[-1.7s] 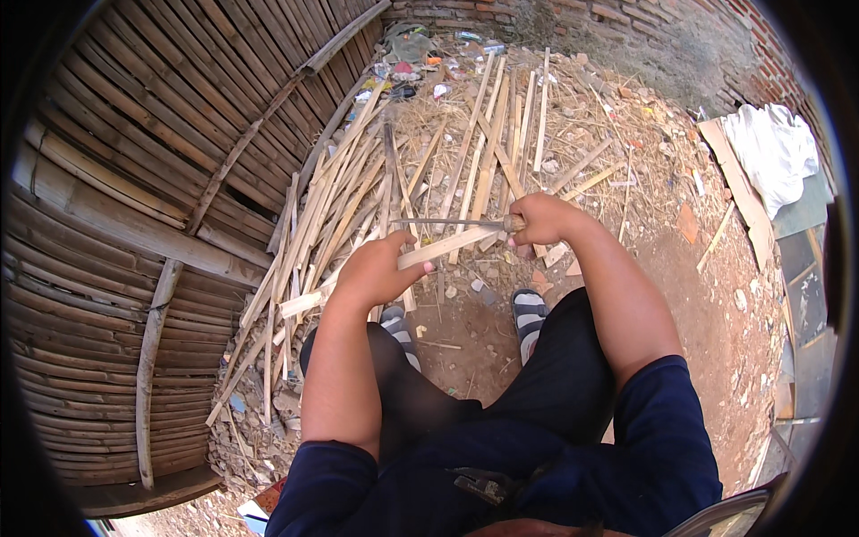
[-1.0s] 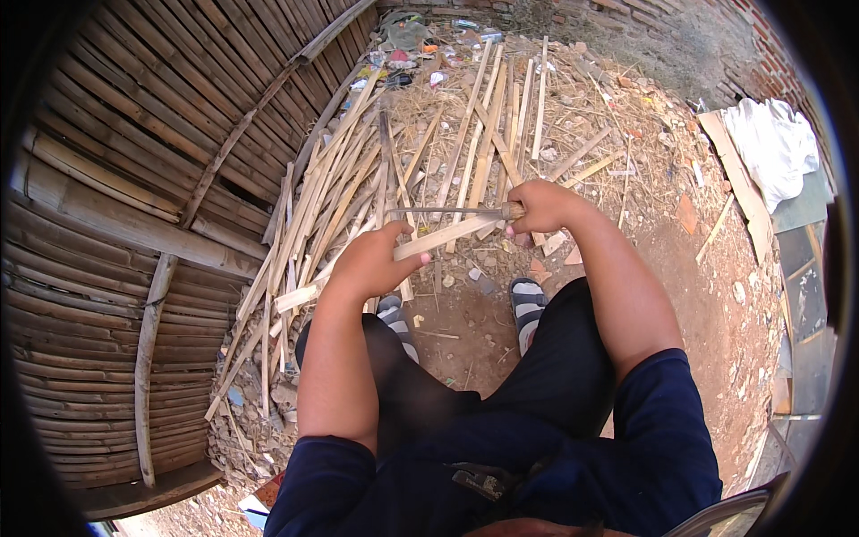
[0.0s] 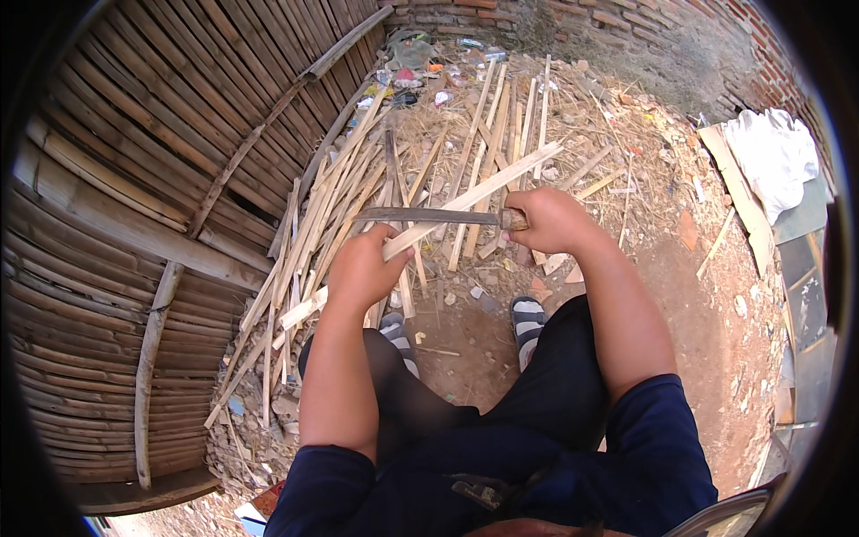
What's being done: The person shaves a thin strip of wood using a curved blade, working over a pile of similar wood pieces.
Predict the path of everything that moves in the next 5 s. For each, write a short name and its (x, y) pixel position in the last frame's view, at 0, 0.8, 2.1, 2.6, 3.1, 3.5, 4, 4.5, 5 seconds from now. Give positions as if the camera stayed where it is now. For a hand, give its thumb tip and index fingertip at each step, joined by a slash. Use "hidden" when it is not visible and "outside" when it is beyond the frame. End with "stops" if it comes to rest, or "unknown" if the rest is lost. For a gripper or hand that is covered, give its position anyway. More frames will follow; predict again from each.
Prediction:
pale flat wooden strip: (421, 230) (426, 214) (427, 202) (425, 203) (427, 203) (426, 210) (424, 212) (423, 208) (426, 204)
curved machete with wooden handle: (447, 216) (489, 157) (507, 132) (515, 134) (465, 176) (457, 187) (503, 147) (522, 134) (468, 168)
right hand: (512, 238)/(517, 218) (532, 207)/(541, 192) (539, 188)/(551, 178) (536, 192)/(548, 181) (519, 214)/(526, 200) (518, 222)/(526, 205) (538, 200)/(547, 184) (544, 190)/(555, 182) (519, 213)/(529, 198)

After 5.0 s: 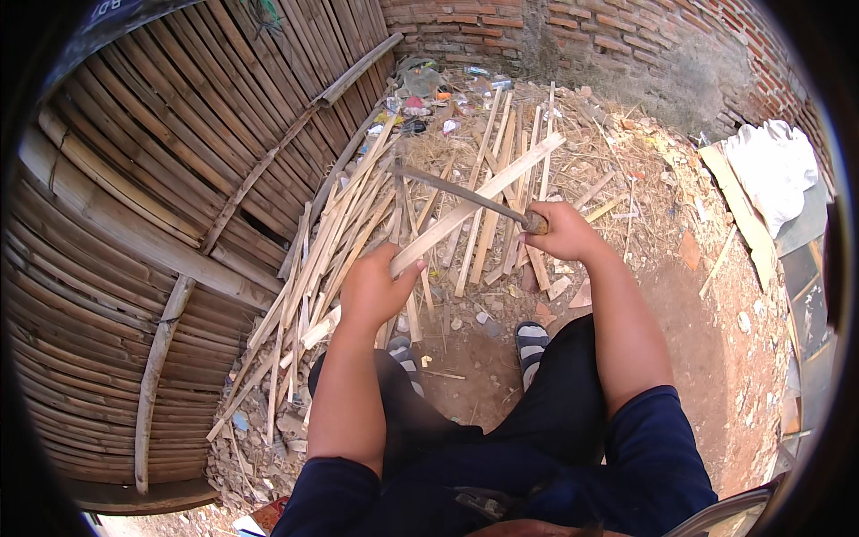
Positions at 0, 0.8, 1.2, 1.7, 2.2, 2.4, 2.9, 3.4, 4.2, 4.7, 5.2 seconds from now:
pale flat wooden strip: (435, 232) (432, 238) (437, 237) (434, 245) (432, 245) (431, 249) (430, 248) (434, 245) (430, 240) stops
curved machete with wooden handle: (475, 197) (533, 155) (445, 236) (460, 225) (505, 192) (466, 225) (505, 193) (507, 189) (473, 207) (502, 188) (509, 175)
right hand: (523, 241)/(532, 226) (550, 213)/(561, 205) (513, 261)/(515, 239) (518, 260)/(523, 242) (539, 238)/(546, 217) (522, 260)/(526, 239) (540, 239)/(547, 220) (540, 232)/(547, 213) (528, 244)/(537, 228) (541, 235)/(547, 218) (542, 223)/(551, 209)

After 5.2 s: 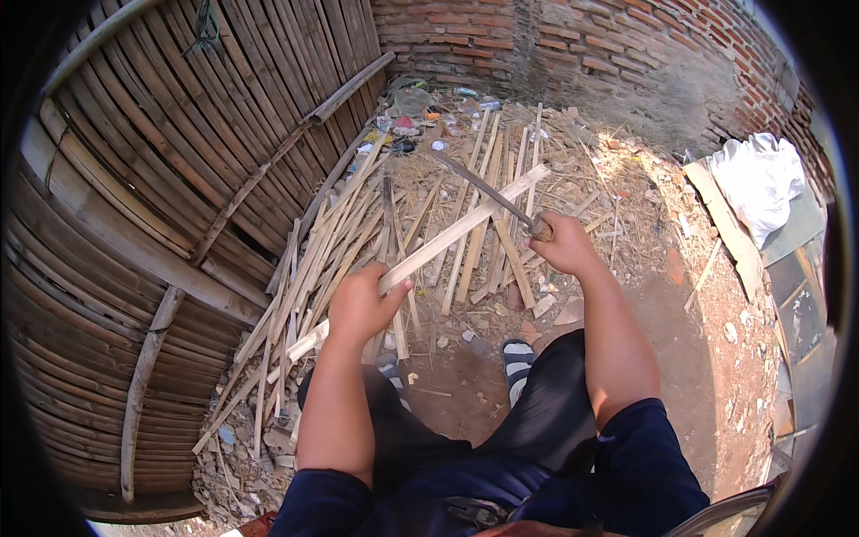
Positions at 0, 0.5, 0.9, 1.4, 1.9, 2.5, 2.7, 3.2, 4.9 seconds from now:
pale flat wooden strip: (420, 256) (422, 258) (421, 261) (418, 263) (421, 263) (418, 270) (421, 266) (416, 271) (417, 277)
curved machete with wooden handle: (495, 196) (452, 236) (469, 228) (500, 202) (467, 222) (447, 249) (500, 212) (457, 240) (466, 240)
right hand: (527, 243)/(536, 229) (506, 268)/(511, 250) (515, 267)/(521, 245) (528, 250)/(536, 230) (516, 262)/(518, 241) (501, 279)/(507, 259) (525, 251)/(531, 229) (508, 273)/(511, 251) (513, 275)/(520, 257)

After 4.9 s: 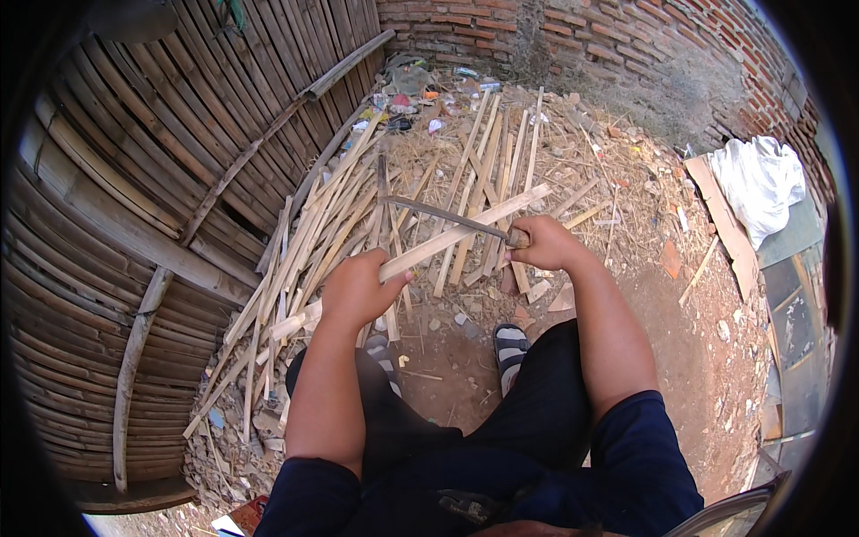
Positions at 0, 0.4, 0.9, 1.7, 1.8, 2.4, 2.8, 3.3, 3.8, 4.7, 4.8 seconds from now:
curved machete with wooden handle: (462, 220) (459, 223) (457, 225) (498, 188) (474, 205) (465, 211) (499, 178) (450, 212) (450, 216) (458, 212) (465, 206)
right hand: (509, 258)/(517, 240) (506, 261)/(513, 243) (505, 262)/(510, 243) (531, 238)/(537, 218) (522, 246)/(530, 227) (517, 251)/(522, 231) (529, 232)/(538, 218) (506, 250)/(511, 230) (506, 252)/(514, 235) (509, 250)/(516, 228) (512, 247)/(519, 227)

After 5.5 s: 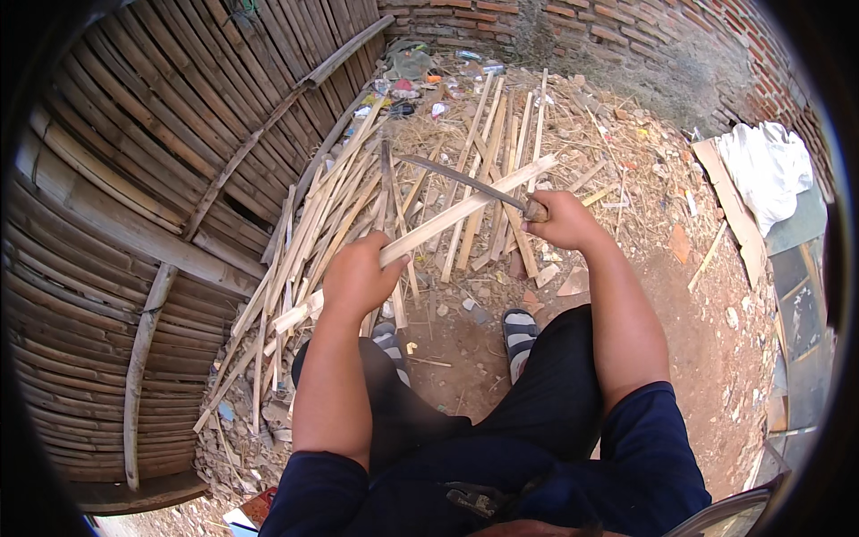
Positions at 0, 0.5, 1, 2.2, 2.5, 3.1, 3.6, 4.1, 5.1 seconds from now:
curved machete with wooden handle: (479, 185) (480, 187) (468, 197) (469, 200) (469, 201) (469, 203) (470, 208) (459, 211) (480, 191)
right hand: (525, 229)/(532, 210) (524, 231)/(532, 211) (517, 236)/(523, 213) (516, 239)/(525, 220) (515, 240)/(525, 221) (515, 244)/(525, 224) (516, 245)/(521, 222) (516, 243)/(518, 220) (523, 232)/(530, 211)

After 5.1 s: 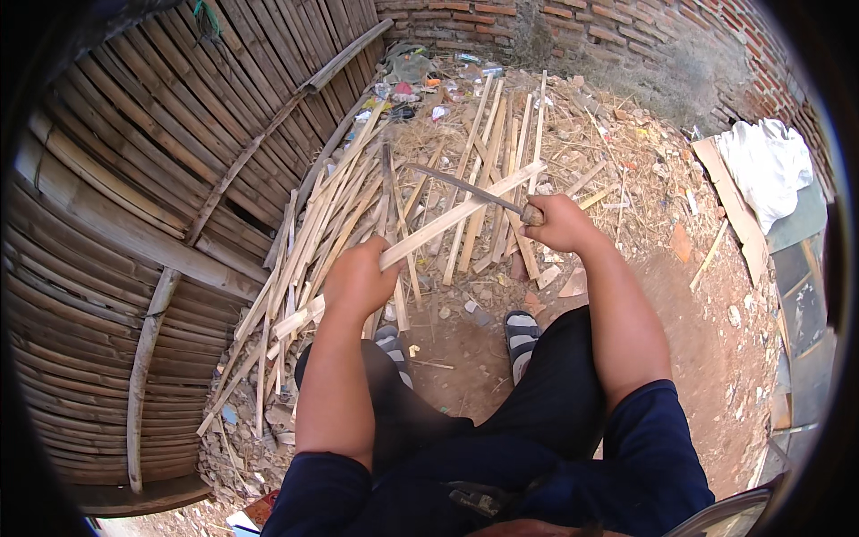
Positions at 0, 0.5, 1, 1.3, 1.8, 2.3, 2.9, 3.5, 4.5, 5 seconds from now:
curved machete with wooden handle: (481, 193) (471, 196) (462, 203) (462, 204) (459, 211) (457, 211) (456, 213) (456, 214) (471, 204) (452, 218)
right hand: (523, 234)/(530, 212) (516, 239)/(523, 217) (514, 241)/(520, 221) (514, 241)/(522, 222) (512, 246)/(519, 227) (511, 247)/(516, 225) (510, 250)/(517, 227) (511, 251)/(514, 225) (523, 244)/(524, 220) (514, 249)/(518, 229)

